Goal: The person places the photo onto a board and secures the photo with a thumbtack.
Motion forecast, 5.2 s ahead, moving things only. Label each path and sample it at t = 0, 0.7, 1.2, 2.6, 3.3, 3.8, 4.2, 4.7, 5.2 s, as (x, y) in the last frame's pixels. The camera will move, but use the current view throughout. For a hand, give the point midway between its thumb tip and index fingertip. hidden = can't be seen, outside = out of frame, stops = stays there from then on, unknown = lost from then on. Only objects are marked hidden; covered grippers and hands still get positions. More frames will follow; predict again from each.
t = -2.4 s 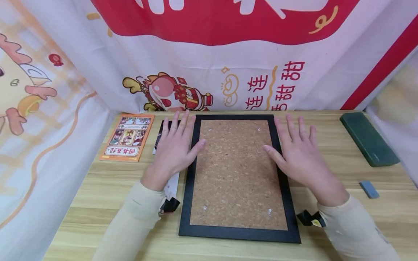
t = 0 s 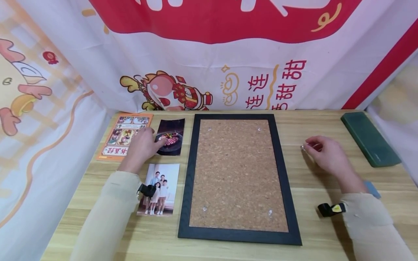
dark steak photo: (169, 137) (170, 136) (165, 136) (186, 133) (200, 135) (206, 136) (212, 138) (218, 136) (226, 137)
small metal thumbtack: (302, 147) (301, 147) (300, 148) (302, 144) (301, 139) (293, 135) (285, 134) (273, 131) (264, 131)
left hand: (157, 136) (158, 138) (151, 132) (168, 131) (183, 133) (191, 134) (196, 133) (204, 130) (212, 131)
right hand: (302, 144) (299, 146) (298, 147) (300, 143) (298, 138) (291, 135) (283, 133) (272, 130) (261, 131)

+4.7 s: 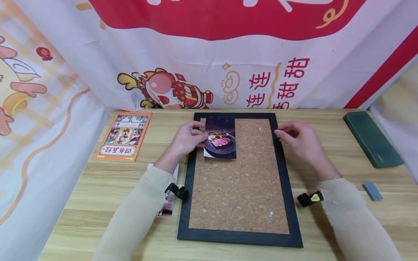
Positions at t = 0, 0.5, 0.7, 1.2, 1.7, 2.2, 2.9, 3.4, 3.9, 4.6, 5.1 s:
dark steak photo: (220, 138) (227, 139) (230, 139) (233, 140) stops
small metal thumbtack: (275, 131) (265, 131) (258, 131) (245, 127) (235, 122) stops
left hand: (204, 130) (212, 130) (214, 130) (217, 132) (219, 131) (219, 131) (219, 131) (219, 131) (219, 131) (218, 132) (213, 132)
right hand: (273, 130) (262, 131) (256, 132) (243, 127) (233, 122) (230, 119) (229, 120) (231, 121) (232, 122) (244, 121) (248, 126)

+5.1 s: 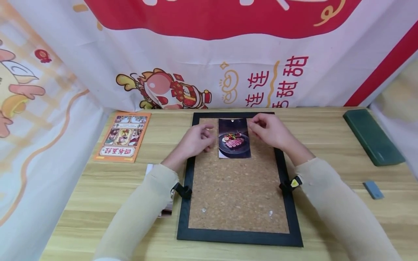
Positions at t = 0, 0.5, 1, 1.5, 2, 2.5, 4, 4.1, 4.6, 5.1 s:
family portrait photo: (167, 207) (167, 207) (167, 207) (167, 207) (167, 207) (167, 207) (149, 194) (147, 194) (138, 194) (136, 189)
left hand: (211, 132) (191, 136) (178, 143) (166, 151) (151, 160) (149, 172) (144, 173) (142, 173) (131, 168) (127, 161)
right hand: (246, 126) (258, 131) (274, 135) (293, 141) (305, 146) (307, 147) (305, 148) (304, 148) (304, 145) (302, 144)

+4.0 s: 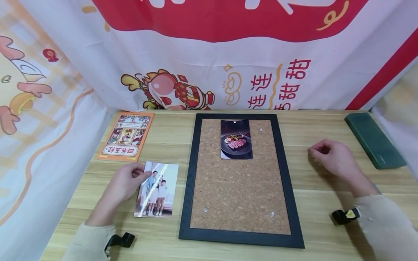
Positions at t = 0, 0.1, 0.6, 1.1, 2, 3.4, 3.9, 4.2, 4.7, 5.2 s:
family portrait photo: (157, 189) (156, 189) (149, 187) (148, 180) (185, 177) (228, 186) (235, 189) (237, 191) stops
small metal thumbtack: (308, 151) (307, 151) (309, 149) (308, 148) (291, 148) (252, 155) (242, 162) (239, 164) (236, 166) (234, 165)
left hand: (147, 173) (145, 172) (134, 167) (131, 160) (166, 157) (210, 165) (216, 170) (218, 172) stops
right hand: (306, 150) (306, 150) (306, 147) (304, 146) (289, 147) (250, 155) (240, 162) (236, 164) (233, 166) (231, 167)

